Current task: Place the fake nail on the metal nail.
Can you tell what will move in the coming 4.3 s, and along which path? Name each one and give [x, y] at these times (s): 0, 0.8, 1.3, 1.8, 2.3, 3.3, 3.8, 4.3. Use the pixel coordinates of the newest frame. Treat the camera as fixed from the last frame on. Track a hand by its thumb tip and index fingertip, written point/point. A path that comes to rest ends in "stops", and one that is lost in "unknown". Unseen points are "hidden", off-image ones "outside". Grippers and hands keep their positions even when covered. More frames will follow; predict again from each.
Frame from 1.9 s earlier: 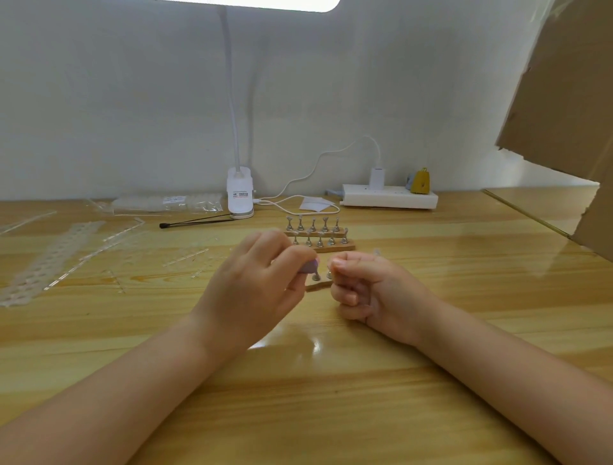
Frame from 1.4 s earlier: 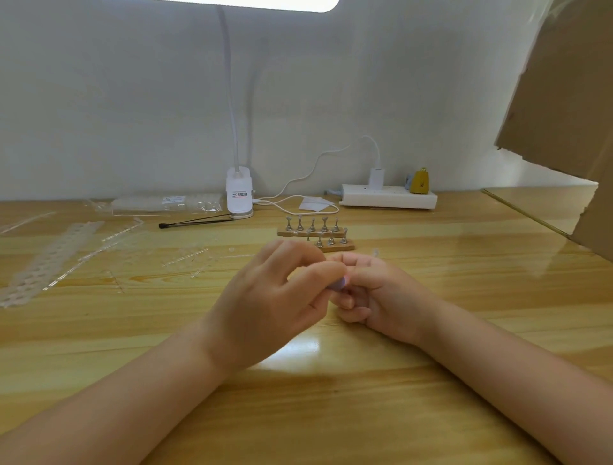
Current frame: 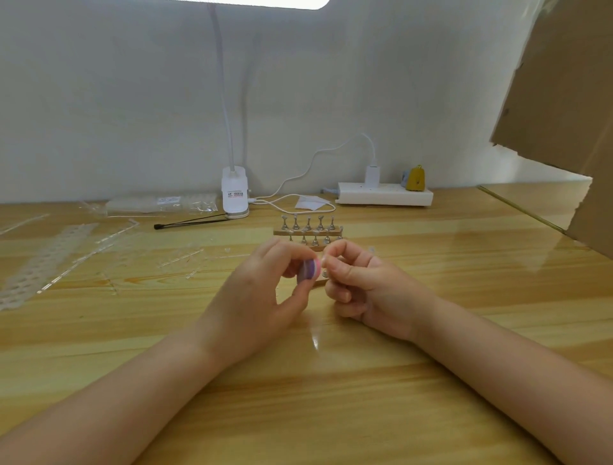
purple and pink nail buffer: [309, 270] [306, 248] [308, 264] [316, 258] [310, 249] [327, 276] [301, 265] [318, 278]
left hand: [309, 279]/[314, 258] [308, 261]/[309, 239] [305, 271]/[312, 251] [315, 268]/[320, 243] [309, 262]/[313, 239] [308, 278]/[329, 275] [288, 262]/[303, 256] [311, 272]/[324, 259]
right hand: [323, 265]/[326, 264] [323, 264]/[324, 263] [325, 259]/[327, 259] [324, 261]/[324, 262] [322, 260]/[323, 261] [316, 272]/[314, 278] [317, 276]/[328, 278] [318, 276]/[316, 280]

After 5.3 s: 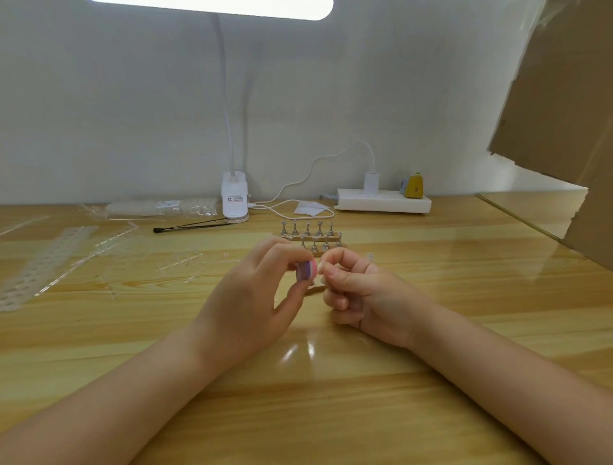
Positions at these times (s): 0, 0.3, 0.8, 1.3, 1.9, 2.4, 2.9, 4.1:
purple and pink nail buffer: [306, 270] [307, 268] [310, 277] [314, 264] [273, 284] stops
left hand: [307, 276]/[309, 259] [307, 277]/[308, 258] [311, 281]/[315, 266] [315, 274]/[316, 255] [305, 270]/[295, 245] [307, 276]/[302, 268] [306, 290]/[303, 281] [312, 279]/[309, 265]
right hand: [320, 272]/[323, 270] [322, 271]/[323, 269] [323, 268]/[325, 267] [322, 271]/[322, 271] [320, 263]/[326, 278] [316, 264]/[315, 278] [317, 282]/[323, 305] [313, 283]/[305, 280]

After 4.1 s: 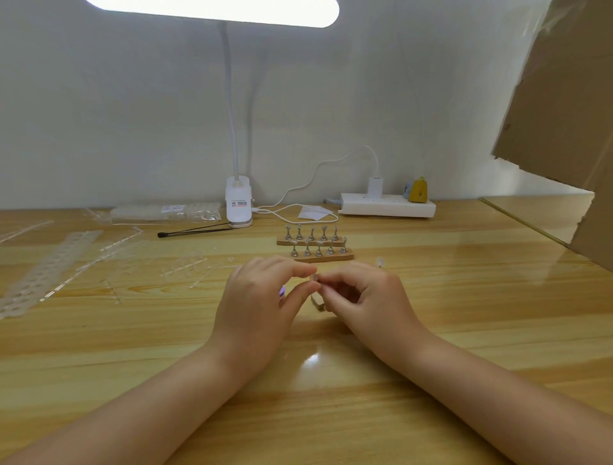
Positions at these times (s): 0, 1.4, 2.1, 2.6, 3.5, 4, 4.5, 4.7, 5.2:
wooden board with five metal stands and fake nails: [326, 303] [325, 300] [325, 302] [335, 296] [343, 295] stops
clear fake nail: [315, 277] [318, 274] [320, 280] [328, 274] [327, 282] [326, 286] [323, 287] [324, 284] [326, 282]
left hand: [317, 285]/[315, 271] [323, 283]/[325, 260] [320, 280]/[327, 281] [297, 263]/[306, 267] [320, 286]/[325, 264] [323, 292]/[324, 284] [325, 292]/[314, 286] [323, 286]/[315, 286] [314, 279]/[307, 265]
right hand: [319, 288]/[311, 285] [322, 283]/[316, 279] [322, 287]/[317, 286] [324, 282]/[324, 288] [324, 290]/[319, 289] [323, 287]/[319, 291] [322, 291]/[326, 296] [325, 288]/[332, 299] [323, 285]/[323, 293]

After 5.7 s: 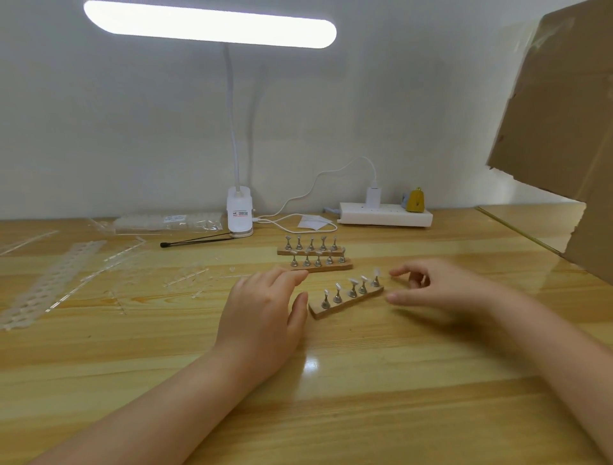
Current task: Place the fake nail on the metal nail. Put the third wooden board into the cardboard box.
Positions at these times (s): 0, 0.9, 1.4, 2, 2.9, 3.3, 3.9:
wooden board with five metal stands and fake nails: [347, 300] [363, 271] [462, 226] [551, 238] [562, 230] stops
clear fake nail: [326, 292] [332, 256] [434, 202] hidden hidden hidden hidden
left hand: [303, 295]/[305, 279] [314, 298]/[318, 280] [402, 255]/[403, 247] [417, 272]/[421, 263] [413, 272]/[415, 264] [340, 272]/[325, 263] [274, 263]/[280, 241]
right hand: [383, 295]/[384, 277] [382, 284]/[393, 276] [472, 240]/[491, 241] [527, 249]/[557, 269] [494, 253]/[501, 241] [377, 265]/[375, 265] [361, 271]/[350, 269]

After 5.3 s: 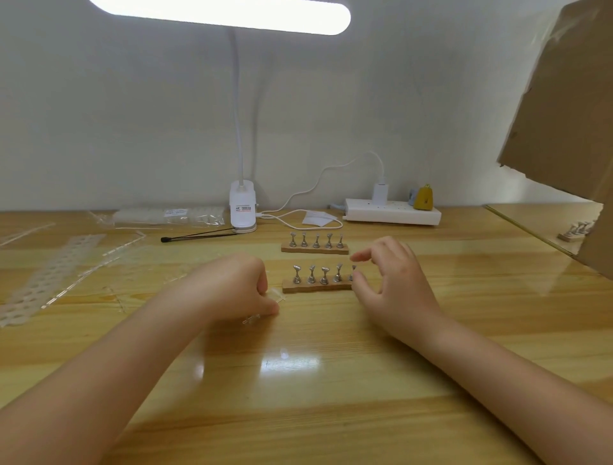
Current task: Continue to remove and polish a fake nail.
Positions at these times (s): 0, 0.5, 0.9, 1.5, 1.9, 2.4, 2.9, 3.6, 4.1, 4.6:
purple and pink nail buffer: [273, 310] [273, 310] [273, 310] [273, 310] [273, 310] [273, 310] [273, 310] [258, 280] [324, 274] [309, 267]
plastic strip of clear fake nails: [263, 309] [309, 290] [316, 280] [302, 283] [295, 285] [296, 304] [305, 337] stops
clear fake nail: hidden hidden hidden hidden hidden [314, 286] [317, 285] [327, 265] stops
left hand: [280, 305]/[264, 293] [319, 283]/[317, 275] [323, 274]/[320, 259] [322, 275]/[321, 264] [317, 269]/[318, 281] [303, 267]/[319, 278] [311, 269]/[316, 269] [258, 266]/[245, 275] [314, 276]/[324, 261] [308, 270]/[313, 256]
right hand: [355, 270]/[352, 259] [320, 284]/[316, 285] [327, 276]/[327, 290] [322, 280]/[319, 301] [319, 285]/[320, 303] [319, 287]/[316, 304] [316, 292]/[325, 299] [331, 269]/[325, 269] stops

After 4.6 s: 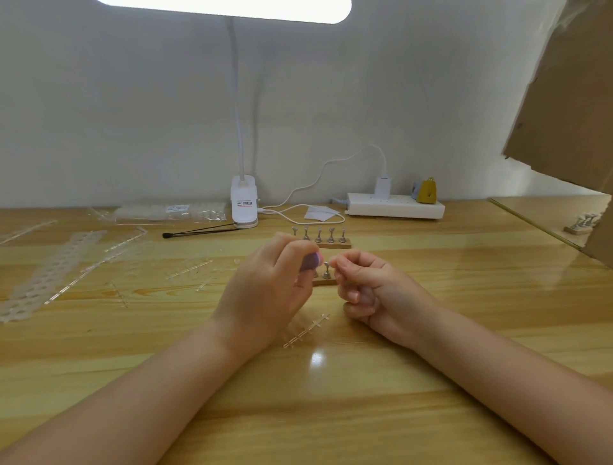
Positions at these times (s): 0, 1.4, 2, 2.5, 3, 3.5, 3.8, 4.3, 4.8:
purple and pink nail buffer: [311, 261] [318, 262] [312, 268] [325, 264] [318, 270] [326, 269] [310, 262] [327, 262] [320, 252]
left hand: [310, 264]/[315, 250] [319, 264]/[323, 249] [311, 273]/[315, 259] [320, 267]/[324, 249] [314, 272]/[317, 261] [325, 266]/[330, 254] [312, 266]/[312, 253] [324, 268]/[329, 249] [317, 261]/[317, 241]

